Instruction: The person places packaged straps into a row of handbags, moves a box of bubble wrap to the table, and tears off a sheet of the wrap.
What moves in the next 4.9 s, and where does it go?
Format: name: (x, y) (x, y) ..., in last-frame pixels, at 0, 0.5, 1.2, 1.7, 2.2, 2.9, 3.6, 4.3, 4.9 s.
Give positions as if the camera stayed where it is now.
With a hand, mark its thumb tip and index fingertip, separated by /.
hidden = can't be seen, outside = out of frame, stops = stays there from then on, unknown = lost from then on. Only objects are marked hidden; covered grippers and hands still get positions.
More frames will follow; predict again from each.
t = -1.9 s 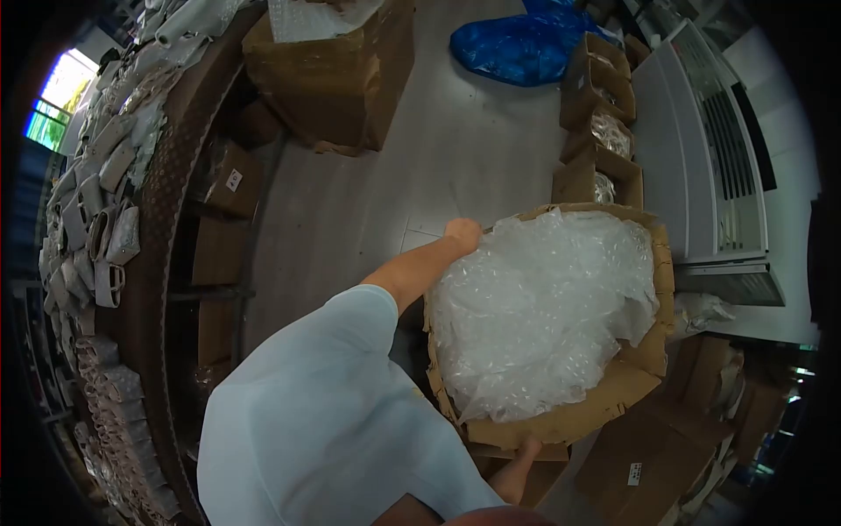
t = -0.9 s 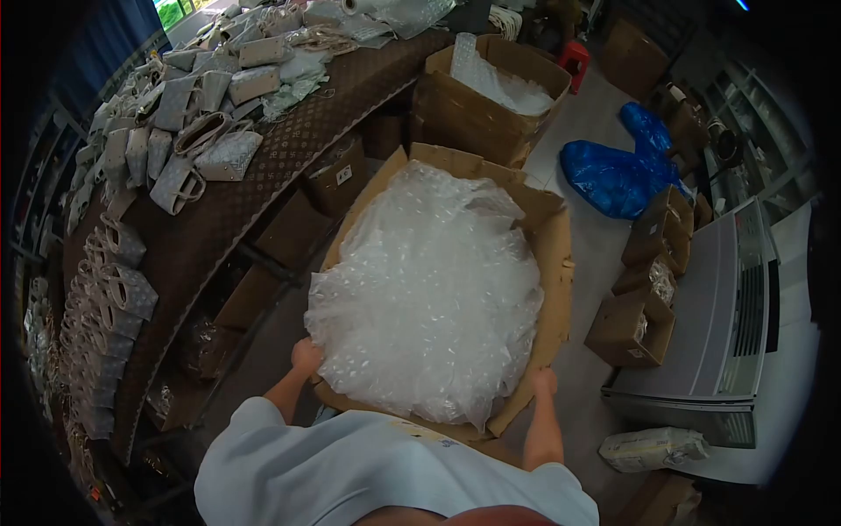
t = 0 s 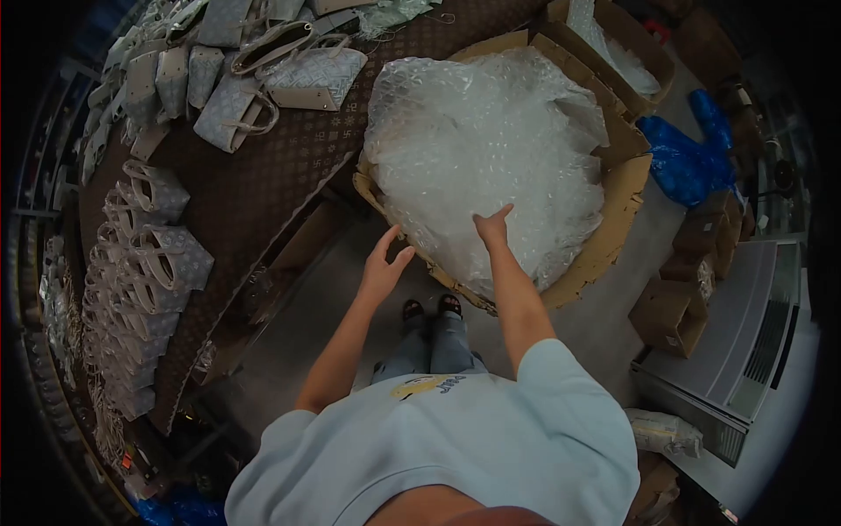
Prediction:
clear bubble wrap sheet: hidden (481, 298) (280, 357) (254, 393) (245, 392) (357, 403) (378, 370) (337, 362) (363, 355)
left hand: (411, 250)/(395, 227) (495, 268)/(495, 253) (178, 390)/(176, 379) (148, 405)/(149, 397) (334, 391)/(303, 353) (316, 392)/(315, 384) (318, 415)/(320, 402) (267, 405)/(268, 400) (260, 404)/(260, 405)
right hand: (474, 213)/(511, 206) (497, 273)/(490, 253) (416, 301)/(401, 253) (346, 366)/(344, 351) (364, 389)/(356, 377) (401, 376)/(399, 368) (463, 282)/(467, 277) (499, 232)/(503, 229) (493, 247)/(496, 242)

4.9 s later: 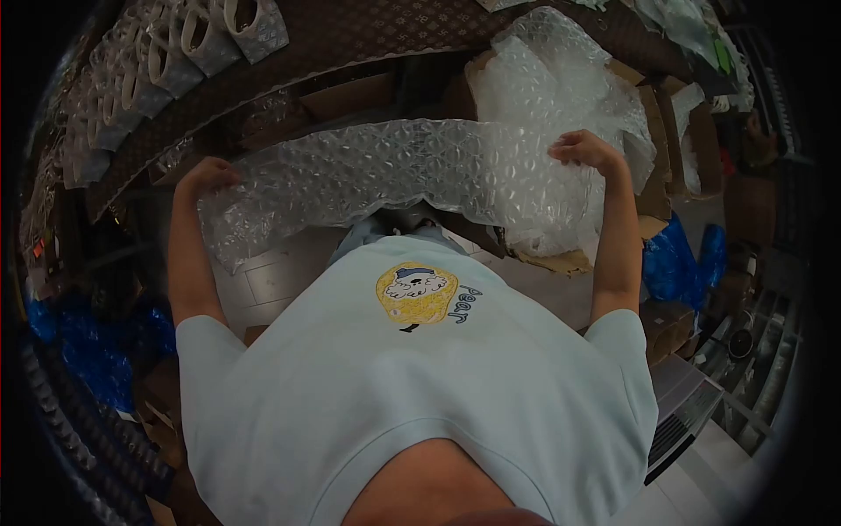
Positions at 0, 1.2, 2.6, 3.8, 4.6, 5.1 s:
clear bubble wrap sheet: (394, 168) (434, 210) (307, 176) (226, 195) (348, 245) (427, 219)
left hand: (237, 177)/(235, 180) (449, 173)/(451, 166) (155, 166)/(143, 158) (196, 102)/(194, 106) (407, 189)/(401, 202) (489, 175)/(473, 183)
right hand: (554, 153)/(554, 154) (464, 175)/(470, 175) (452, 166)/(449, 166) (421, 147)/(431, 81) (422, 198)/(436, 212) (452, 300)/(478, 299)

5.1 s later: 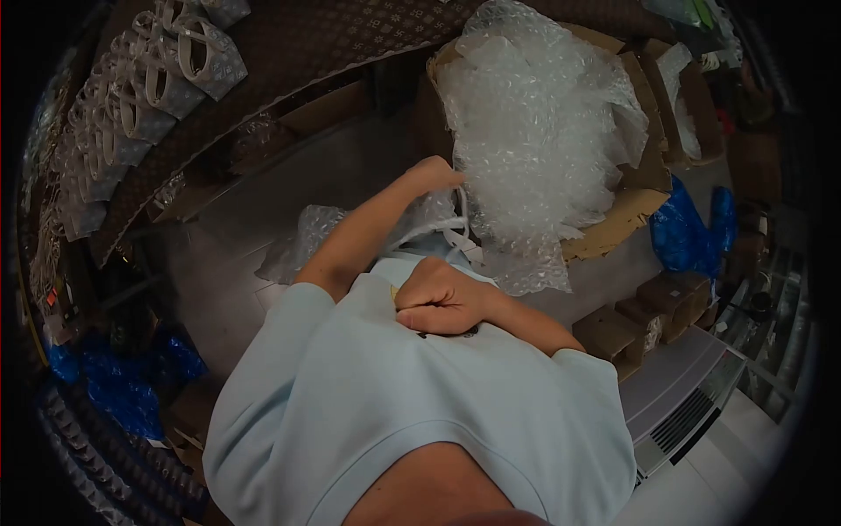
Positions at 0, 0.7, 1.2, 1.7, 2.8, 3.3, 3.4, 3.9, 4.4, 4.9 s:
clear bubble wrap sheet: (394, 230) (399, 232) (395, 216) (345, 202) (414, 225) (392, 156) (356, 163) (296, 188) (296, 194) (349, 229)
left hand: (465, 171)/(450, 181) (415, 159)/(412, 173) (417, 175)/(401, 170) (311, 203)/(303, 206) (404, 223)/(413, 184) (332, 183)/(331, 185) (245, 167)/(244, 173) (178, 208)/(178, 215) (164, 191)/(148, 176) (396, 208)/(383, 196)
right hand: (402, 318)/(436, 312) (427, 170)/(439, 172) (448, 152)/(444, 165) (694, 135)/(689, 128) (518, 36)/(487, 29) (561, 63)/(561, 78) (521, 84)/(535, 96) (450, 151)/(454, 142) (448, 160)/(447, 162) (417, 181)/(423, 181)

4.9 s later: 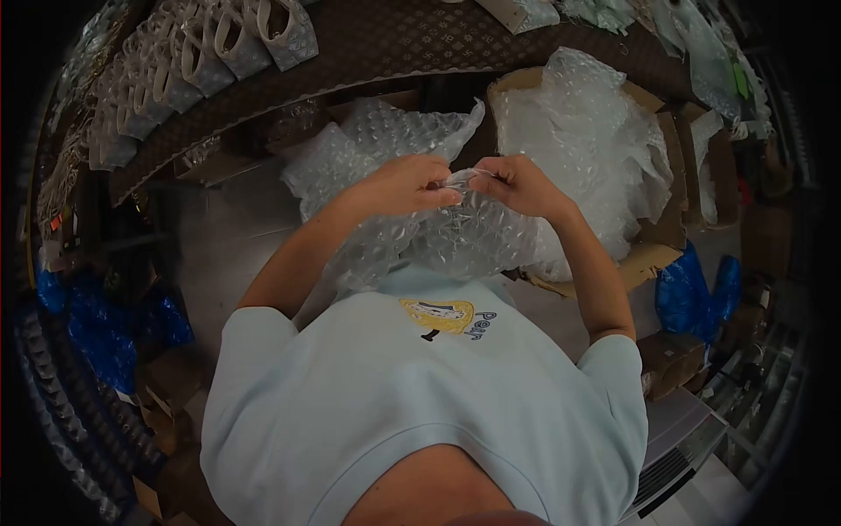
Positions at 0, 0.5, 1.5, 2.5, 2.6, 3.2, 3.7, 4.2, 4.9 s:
clear bubble wrap sheet: (401, 217) (367, 192) (314, 185) (284, 208) (283, 194) (388, 221) (272, 221) (333, 189) (268, 201)
left hand: (452, 206)/(438, 194) (322, 151)/(320, 160) (253, 191)/(251, 193) (170, 246)/(160, 249) (192, 223)/(155, 207) (417, 183)/(404, 183) (269, 190)/(264, 179) (309, 166)/(309, 169) (213, 172)/(216, 177)
right hand: (476, 186)/(481, 187) (457, 233)/(456, 238) (518, 114)/(521, 124) (431, 131)/(438, 134) (436, 121)/(439, 123) (446, 189)/(458, 191) (469, 132)/(469, 134) (591, 120)/(596, 130) (366, 141)/(364, 92)

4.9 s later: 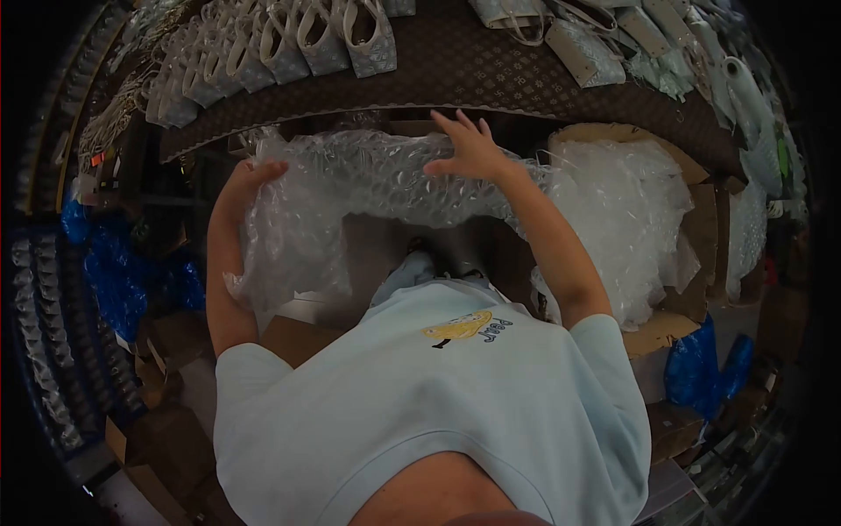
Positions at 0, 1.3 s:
clear bubble wrap sheet: (328, 204) (431, 227)
left hand: (281, 163)/(282, 168) (412, 219)/(409, 214)
right hand: (433, 168)/(440, 120) (692, 220)/(702, 224)

